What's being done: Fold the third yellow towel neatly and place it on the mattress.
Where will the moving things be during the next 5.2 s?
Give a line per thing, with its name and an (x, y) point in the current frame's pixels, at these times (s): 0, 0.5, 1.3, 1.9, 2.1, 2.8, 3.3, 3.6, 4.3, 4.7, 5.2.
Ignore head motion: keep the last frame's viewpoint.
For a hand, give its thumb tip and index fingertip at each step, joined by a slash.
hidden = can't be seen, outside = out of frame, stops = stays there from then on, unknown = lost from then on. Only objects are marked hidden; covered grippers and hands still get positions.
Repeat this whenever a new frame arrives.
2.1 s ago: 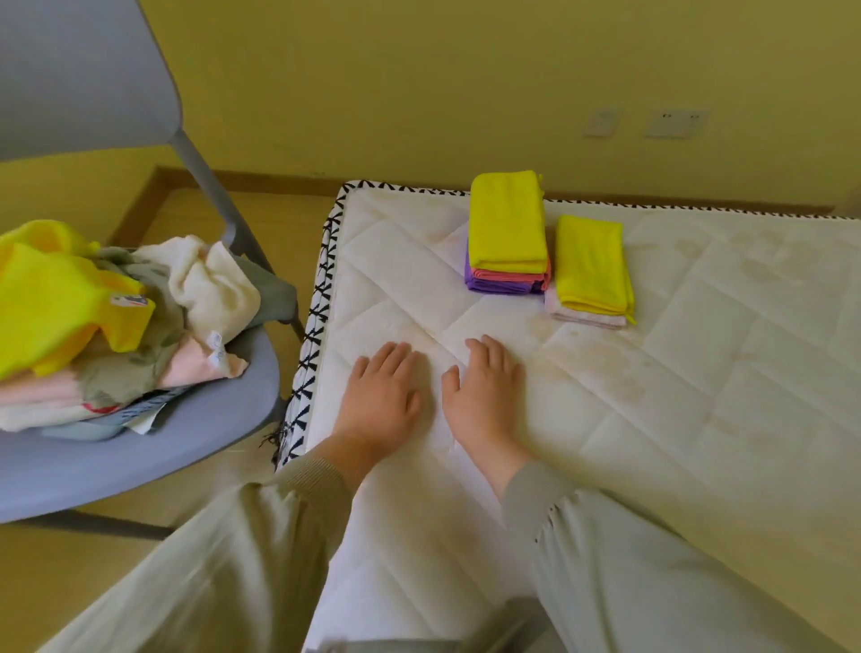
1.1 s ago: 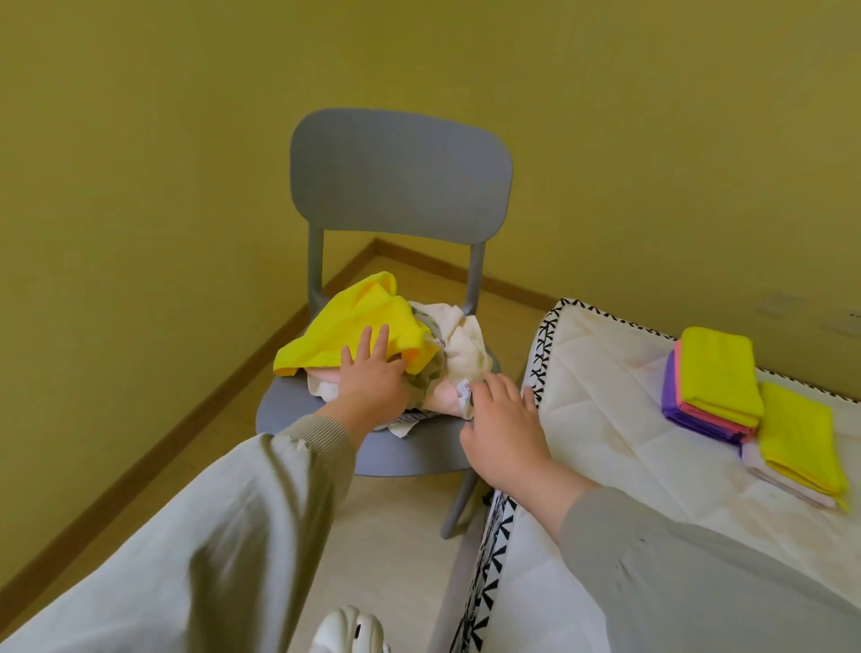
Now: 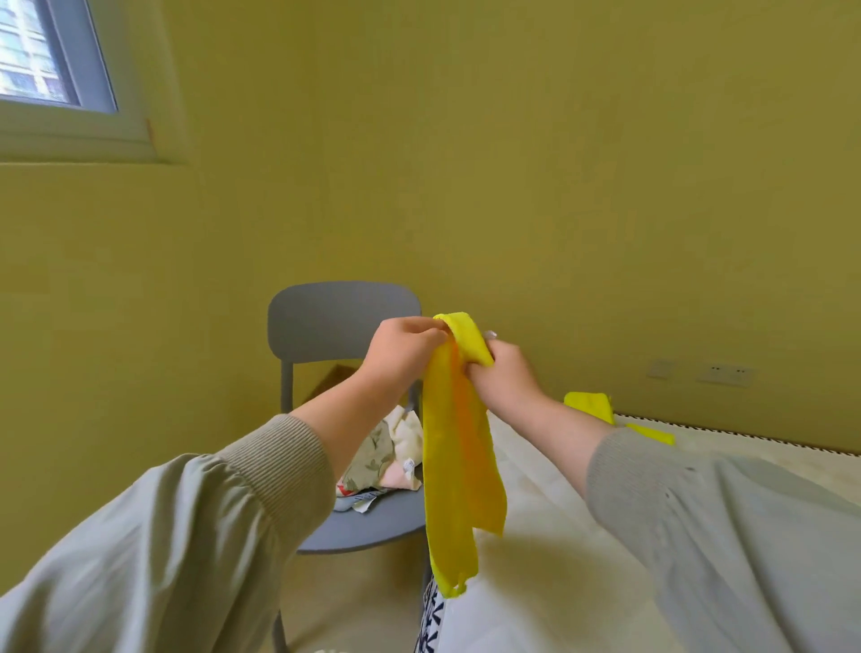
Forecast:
yellow towel: (460, 451) (462, 454) (459, 462) (437, 462) (396, 467) (434, 504) (396, 424) (415, 410) (508, 508) (504, 515) (509, 540)
left hand: (443, 331)/(455, 329) (423, 330)/(427, 354) (379, 314)/(405, 321) (395, 333)/(386, 338) (391, 327)/(376, 327) (389, 336)/(392, 338) (324, 271)/(340, 269) (304, 267)/(309, 263) (414, 372)/(413, 390) (426, 411)/(437, 410) (438, 471)/(431, 462)
right hand: (470, 363)/(463, 365) (472, 351)/(479, 347) (441, 328)/(434, 335) (422, 335)/(430, 332) (413, 351)/(425, 347) (415, 388)/(412, 382) (510, 379)/(529, 379) (555, 315)/(568, 323) (616, 392)/(636, 410) (591, 417)/(592, 417) (593, 483)/(593, 474)

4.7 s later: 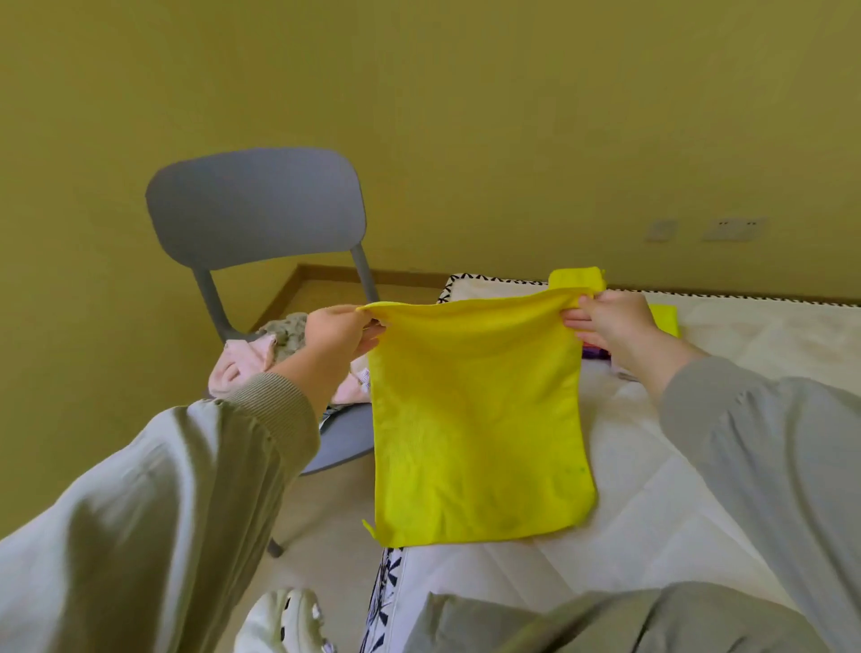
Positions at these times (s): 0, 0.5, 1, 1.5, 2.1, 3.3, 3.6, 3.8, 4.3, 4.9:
yellow towel: (478, 417) (486, 440) (485, 452) (484, 453) (481, 455) (508, 495) (507, 493) (506, 495) (510, 495) (473, 484)
left hand: (363, 317)/(377, 315) (392, 384)/(386, 374) (391, 480)/(389, 465) (382, 501)/(381, 484) (398, 480)/(382, 485) (477, 456)/(475, 423) (481, 461)/(476, 424) (478, 459)/(467, 422) (460, 459)/(438, 423) (441, 404)/(457, 368)
right hand: (578, 301)/(579, 301) (578, 379)/(579, 369) (584, 465)/(593, 463) (590, 489)/(599, 498) (565, 482)/(576, 486) (504, 455)/(512, 418) (497, 458)/(503, 425) (535, 456)/(547, 423) (596, 447)/(599, 444) (469, 378)/(482, 381)

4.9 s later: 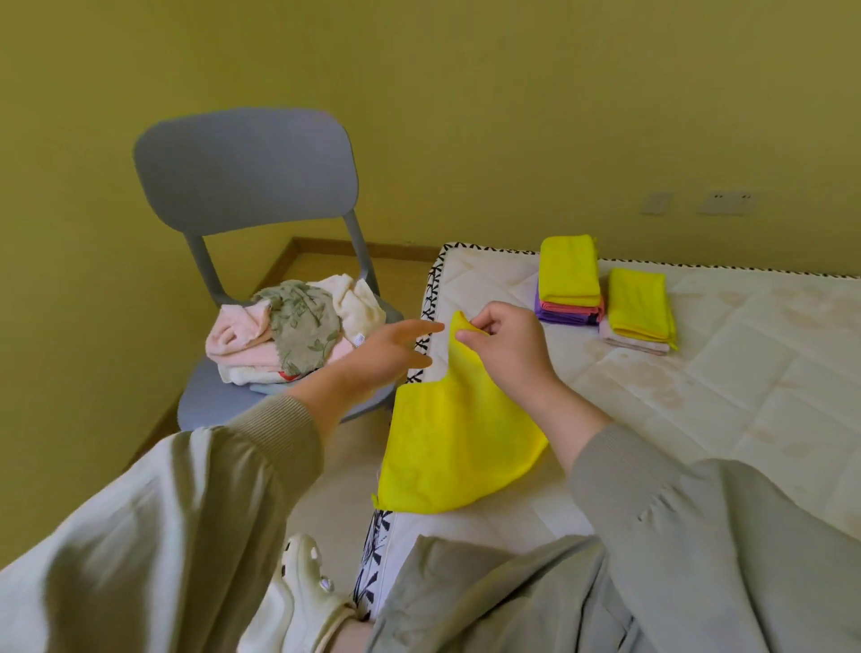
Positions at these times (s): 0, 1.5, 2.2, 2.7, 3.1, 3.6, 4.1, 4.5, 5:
yellow towel: (457, 431) (277, 311) (403, 364) (449, 352) (479, 413) (477, 398) (478, 418) (477, 425) (477, 430)
left hand: (428, 359)/(444, 325) (124, 67)/(89, 139) (226, 149)/(251, 201) (338, 265)/(300, 302) (392, 274)/(385, 285) (423, 311)/(424, 320) (413, 400)/(421, 398) (399, 450)/(422, 442) (420, 452)/(411, 439)
right hand: (455, 332)/(467, 334) (391, 155)/(439, 180) (497, 148)/(528, 181) (544, 263)/(565, 267) (562, 278)/(583, 276) (533, 309)/(531, 311) (538, 403)/(539, 393) (541, 453)/(549, 449) (532, 457)/(544, 458)

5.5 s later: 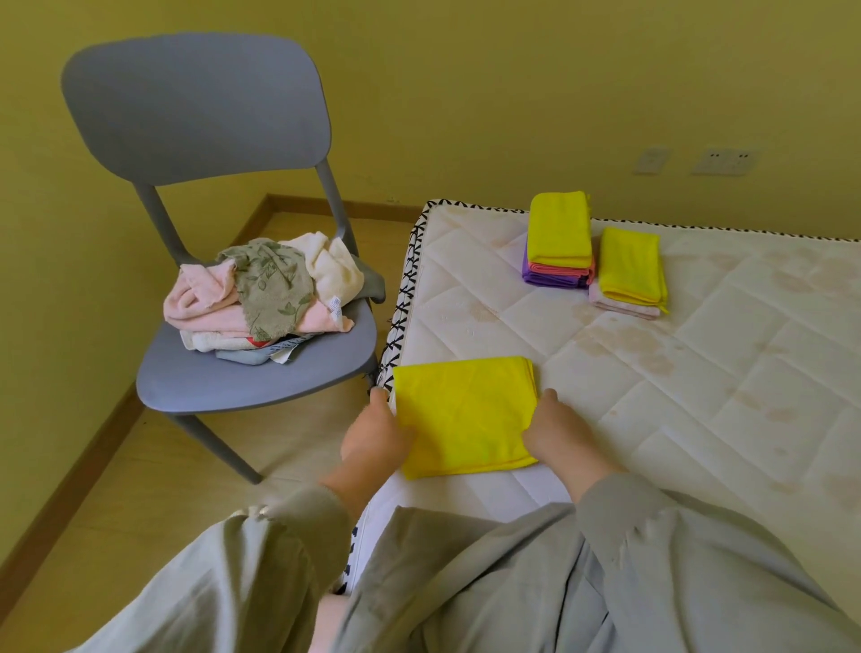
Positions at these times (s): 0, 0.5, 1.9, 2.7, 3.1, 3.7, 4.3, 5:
yellow towel: (465, 416) (462, 413) (472, 415) (479, 415) (479, 415) (476, 395) (476, 418) (478, 424)
left hand: (409, 427)/(388, 399) (443, 398)/(437, 367) (426, 382)/(407, 354) (428, 393)/(426, 401) (434, 399)/(425, 395) (426, 383)/(435, 372) (419, 391)/(429, 392) (430, 428)/(418, 388)
right hand: (539, 428)/(544, 408) (472, 389)/(476, 361) (524, 451)/(540, 446) (516, 392)/(533, 398) (517, 405)/(518, 395) (516, 392)/(524, 378) (523, 365)/(521, 385) (511, 419)/(529, 416)

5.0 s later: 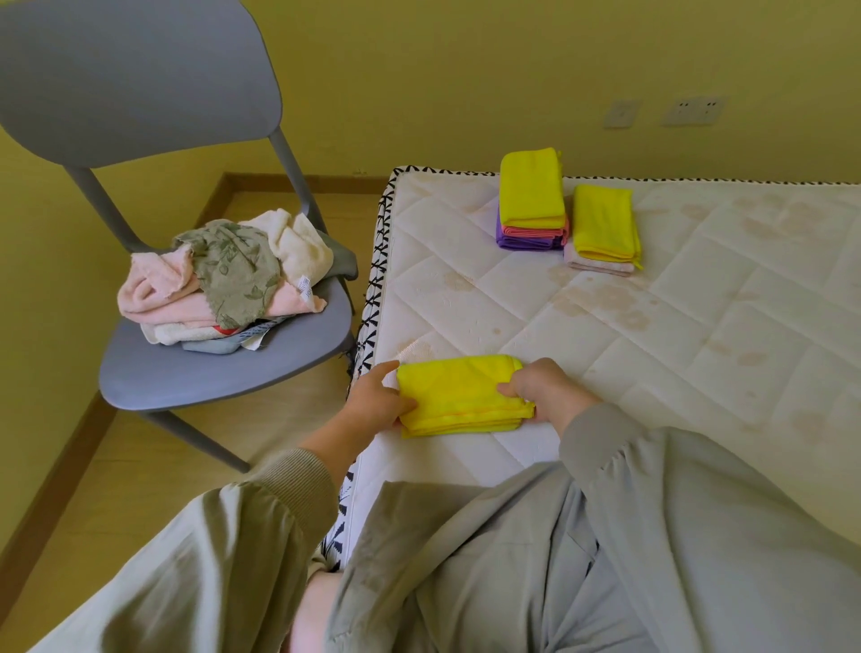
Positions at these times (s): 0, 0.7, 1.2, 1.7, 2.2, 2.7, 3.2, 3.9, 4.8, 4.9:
yellow towel: (461, 394) (460, 395) (455, 398) (459, 396) (467, 355) (502, 272) (574, 212) (600, 211) stops
left hand: (413, 403)/(398, 364) (445, 382)/(445, 340) (442, 397)/(430, 356) (428, 380)/(399, 382) (433, 349)/(430, 344) (433, 291)/(444, 298) (503, 298)/(483, 272) (506, 301)/(494, 274) stops
right hand: (493, 387)/(511, 382) (475, 377)/(474, 341) (461, 395)/(473, 354) (480, 384)/(494, 387) (495, 341)/(484, 344) (529, 272)/(525, 264) (596, 225)/(602, 207) (599, 243)/(583, 209) (613, 239)/(600, 205) (593, 247)/(595, 216)

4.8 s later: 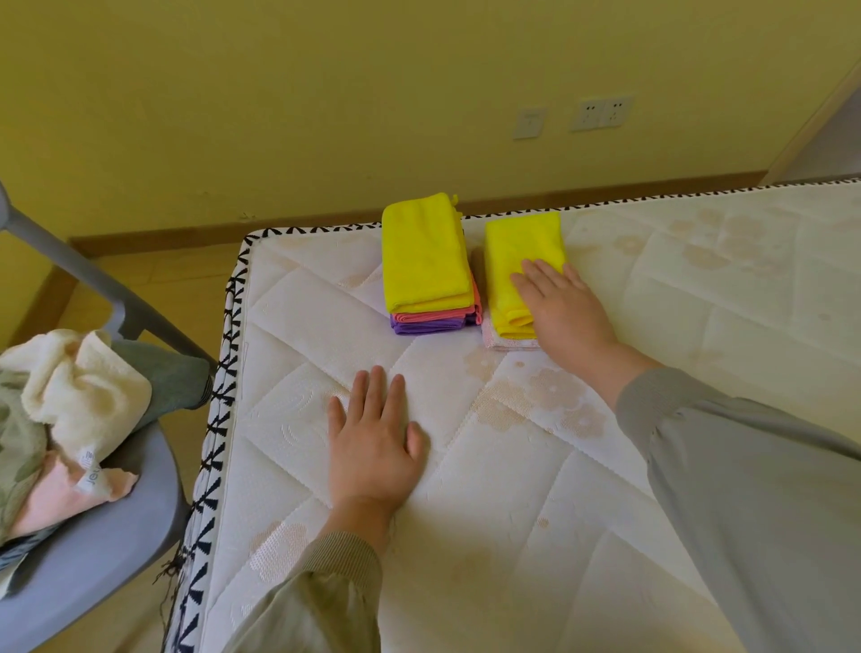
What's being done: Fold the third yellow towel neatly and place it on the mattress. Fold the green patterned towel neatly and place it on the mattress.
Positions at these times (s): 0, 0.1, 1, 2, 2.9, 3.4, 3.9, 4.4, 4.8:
yellow towel: (525, 265) (526, 265) (523, 285) (526, 269) (526, 269) (526, 269) (526, 269) (526, 269) hidden
green patterned towel: (16, 444) (16, 444) (16, 444) (16, 444) outside outside outside (53, 493) (151, 617)
left hand: (411, 419)/(394, 373) (411, 419)/(394, 374) (411, 421)/(396, 374) (220, 523)/(224, 446) outside outside unknown
right hand: (541, 305)/(517, 262) (517, 321)/(513, 276) (490, 273)/(498, 242) (285, 464)/(301, 413) (42, 544)/(31, 470) outside unknown

